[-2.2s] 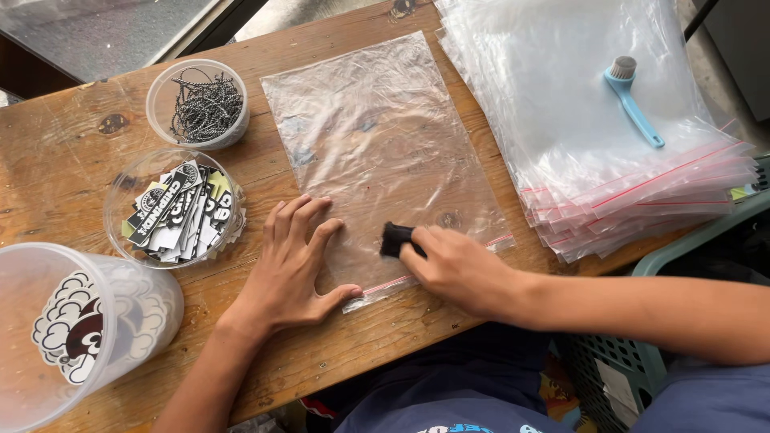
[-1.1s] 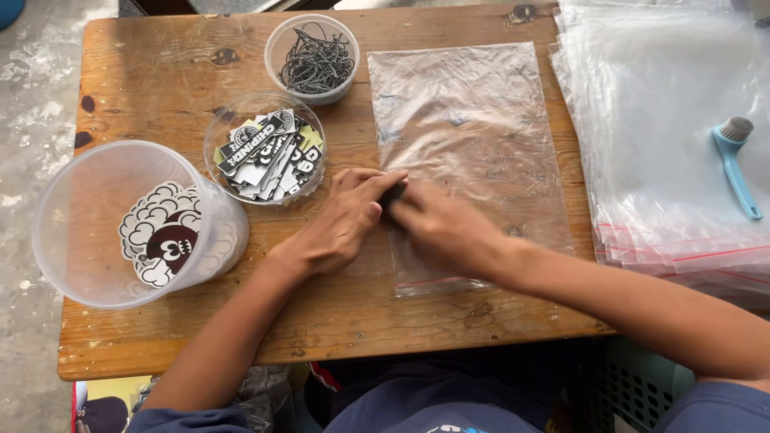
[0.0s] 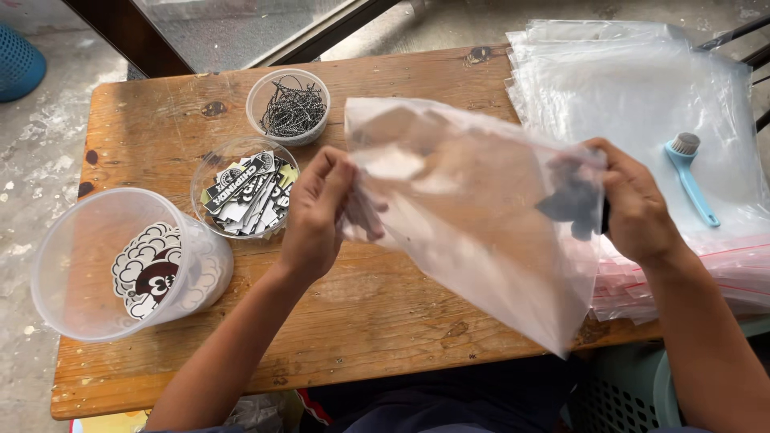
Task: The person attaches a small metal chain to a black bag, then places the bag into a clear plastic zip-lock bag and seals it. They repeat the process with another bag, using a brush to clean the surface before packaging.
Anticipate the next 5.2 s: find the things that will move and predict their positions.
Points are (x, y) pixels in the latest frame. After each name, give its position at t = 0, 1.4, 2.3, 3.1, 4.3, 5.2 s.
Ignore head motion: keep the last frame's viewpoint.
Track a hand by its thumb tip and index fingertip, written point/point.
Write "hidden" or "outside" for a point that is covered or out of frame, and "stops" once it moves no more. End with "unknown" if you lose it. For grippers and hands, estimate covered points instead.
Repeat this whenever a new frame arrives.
clear plastic zip-lock bag: (475, 204) (440, 201) (439, 197) (442, 205) stops
small black cloth: (575, 204) (407, 234) (377, 225) (378, 157) (475, 107) (507, 162)
left hand: (350, 167)/(352, 181) (371, 222)/(382, 193) (376, 252)/(372, 181) (392, 301)/(360, 191) (394, 306)/(381, 211) (392, 306)/(388, 217)
right hand: (588, 168)/(557, 168) (421, 248)/(401, 217) (398, 242)/(376, 229) (388, 182)/(380, 166) (472, 135)/(471, 128) (507, 192)/(505, 186)

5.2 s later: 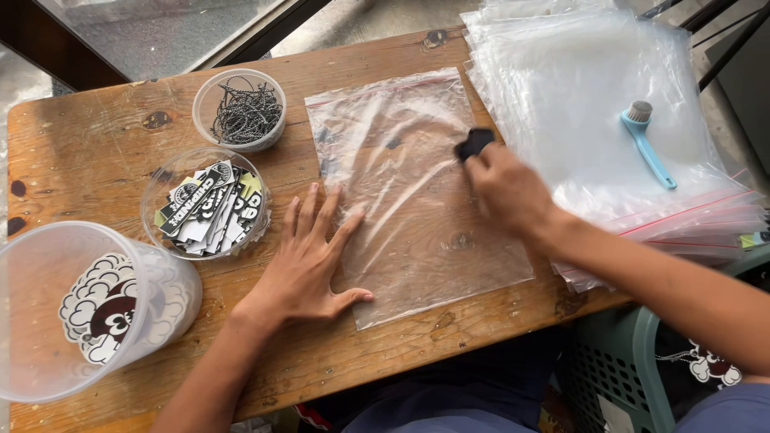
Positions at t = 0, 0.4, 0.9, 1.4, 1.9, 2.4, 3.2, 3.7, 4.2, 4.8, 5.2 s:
clear plastic zip-lock bag: (415, 195) (406, 193) (405, 194) (414, 186) (414, 189) (419, 193) (420, 194) (402, 150) (395, 188) (398, 170) (401, 167)
small black cloth: (474, 146) (458, 220) (460, 247) (365, 276) (364, 258) (312, 94) (581, 116) stops
left hand: (376, 306)/(361, 215) (373, 301)/(376, 227) (374, 302)/(375, 229) (354, 257)/(376, 230) (359, 297)/(342, 195) (359, 301)/(358, 207) (369, 225)/(375, 222) (253, 98)/(250, 83) (409, 312)/(400, 288) (419, 279)/(399, 259) (351, 280)/(357, 248)
right hand: (477, 176)/(474, 170) (475, 252)/(469, 242) (481, 281)/(476, 272) (376, 315)/(373, 313) (370, 266)/(370, 266) (318, 108)/(310, 102) (576, 148)/(563, 114) (497, 198)/(492, 211) (464, 237)/(463, 190) (459, 235)/(464, 236) (505, 224)/(488, 205)

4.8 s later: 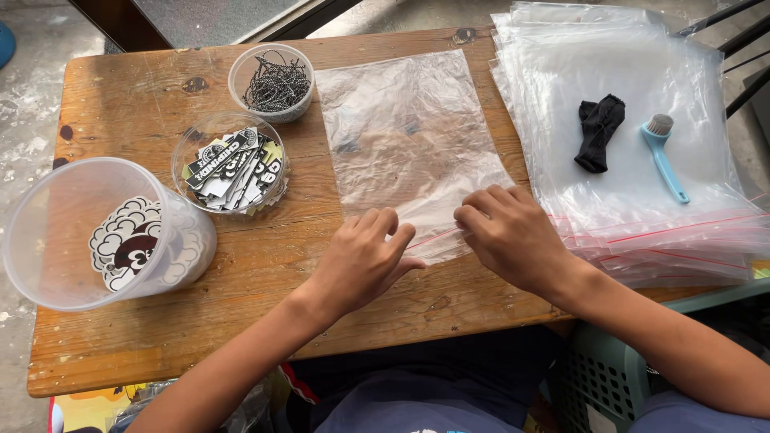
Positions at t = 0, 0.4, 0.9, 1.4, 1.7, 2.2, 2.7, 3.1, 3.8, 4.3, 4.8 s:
clear plastic zip-lock bag: (413, 159) (416, 157) (403, 146) stops
black bag with skull tag: (709, 364) (709, 364) (709, 364) (709, 364) outside outside outside (656, 279) (419, 211) (420, 213) (444, 219)
left hand: (419, 260)/(402, 239) (354, 256)/(364, 226) (445, 277)/(423, 253) (688, 387)/(680, 364) (636, 383)/(708, 348) (666, 365)/(721, 356) outside (561, 225)/(543, 151) (385, 169)/(375, 158) (431, 163)/(405, 182) (448, 189)/(451, 176)
right hand: (463, 223)/(467, 224) (510, 220)/(496, 200) (529, 270)/(538, 240) outside outside outside outside (710, 296)/(699, 274) (462, 206)/(457, 179) (441, 225)/(460, 160) (443, 244)/(454, 173)

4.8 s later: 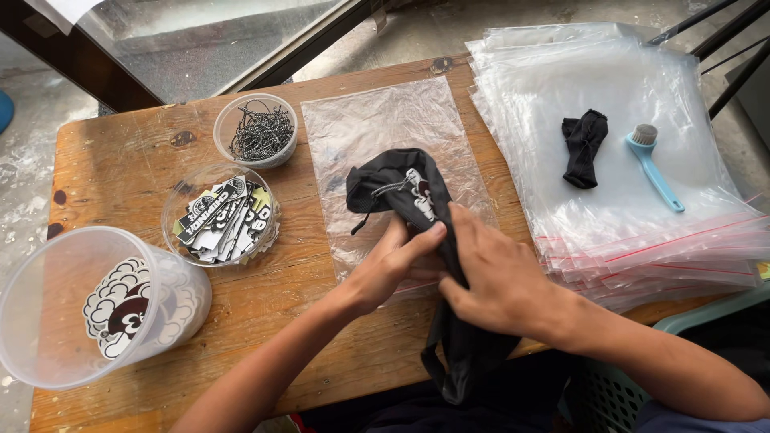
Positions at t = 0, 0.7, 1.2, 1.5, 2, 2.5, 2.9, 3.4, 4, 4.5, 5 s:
clear plastic zip-lock bag: (391, 144) (386, 186) (396, 194) (410, 197) (406, 204) (414, 189) (398, 165) (387, 154) (380, 144) (380, 145) (387, 151)
black bag with skull tag: (439, 259) (505, 268) (535, 289) (521, 310) (517, 293) (462, 254) (429, 272) (435, 266) (422, 247) (417, 219) (420, 215)
left hand: (440, 228)/(443, 209) (409, 291)/(404, 272) (414, 280)/(424, 270) (421, 257)/(414, 261) (430, 237)/(424, 240) (446, 236)/(440, 232) (427, 318)/(406, 258) (410, 324)/(382, 261) (388, 328)/(379, 253) (396, 286)/(370, 244) (386, 275)/(356, 253)
right hand: (442, 278)/(446, 206) (525, 279)/(506, 226) (569, 317)/(547, 248) (568, 358)/(532, 282) (547, 321)/(526, 253) (448, 258)/(479, 222) (472, 267)/(492, 202) (479, 311)/(496, 190) (518, 273)/(475, 221) (495, 259)/(473, 228) (499, 262)/(477, 228)

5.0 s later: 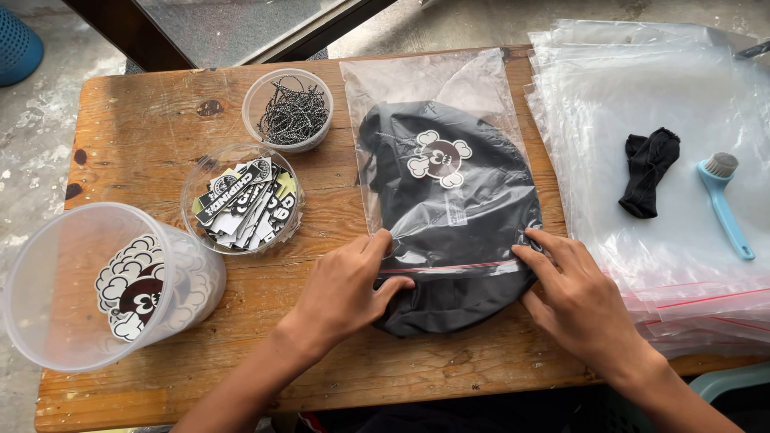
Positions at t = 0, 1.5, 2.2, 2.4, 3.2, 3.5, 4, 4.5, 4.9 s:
black bag with skull tag: (449, 216) (448, 199) (449, 177) (444, 172) (442, 178) (444, 176) (443, 163) stops
left hand: (410, 284)/(382, 258) (408, 315)/(384, 278) (392, 279)/(385, 262) (382, 270)/(379, 256) (374, 289)/(374, 270) (425, 296)/(378, 260) (386, 275)/(373, 258) (386, 273)/(376, 266) (357, 316)/(343, 301)
right hand: (536, 287)/(518, 248) (516, 288)/(513, 250) (518, 277)/(516, 262) (528, 274)/(521, 265) (540, 275)/(522, 267) (531, 277)/(522, 266) (554, 282)/(528, 261) (554, 283)/(531, 265) (487, 286)/(495, 263)

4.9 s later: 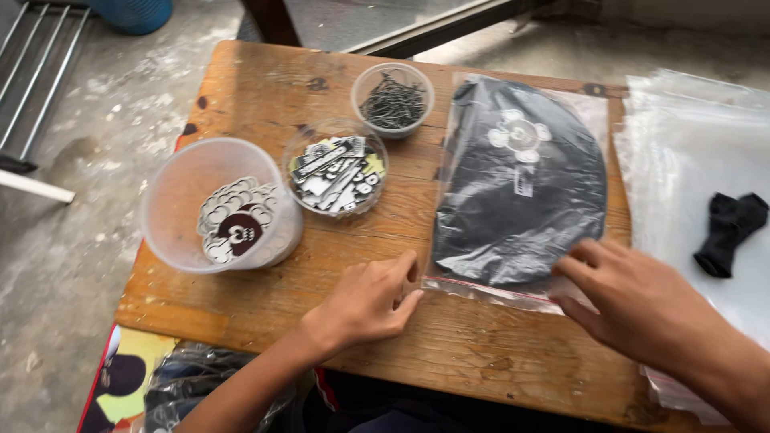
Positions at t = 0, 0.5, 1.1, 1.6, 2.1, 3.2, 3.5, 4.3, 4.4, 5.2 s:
clear plastic zip-lock bag: (520, 192) (527, 196) (527, 196) (527, 196) (535, 197) (524, 195) stops
rectangular lettered logo sticker: (327, 158) (327, 162) (320, 154) (539, 228) (546, 344) (510, 190) stops
left hand: (418, 296)/(408, 280) (349, 242)/(344, 208) (358, 256)/(360, 239) (488, 323)/(520, 273) (508, 266)/(511, 266) (486, 291)/(512, 256) (470, 287)/(496, 252) (484, 284)/(498, 260) stops
right hand: (549, 300)/(560, 281) (367, 170)/(363, 164) (339, 156)/(338, 151) (590, 229)/(572, 219) (594, 364)/(598, 356) (537, 357)/(543, 353) (615, 316)/(624, 314) (626, 312)/(629, 317) (622, 310)/(626, 318) (616, 309)/(625, 319)

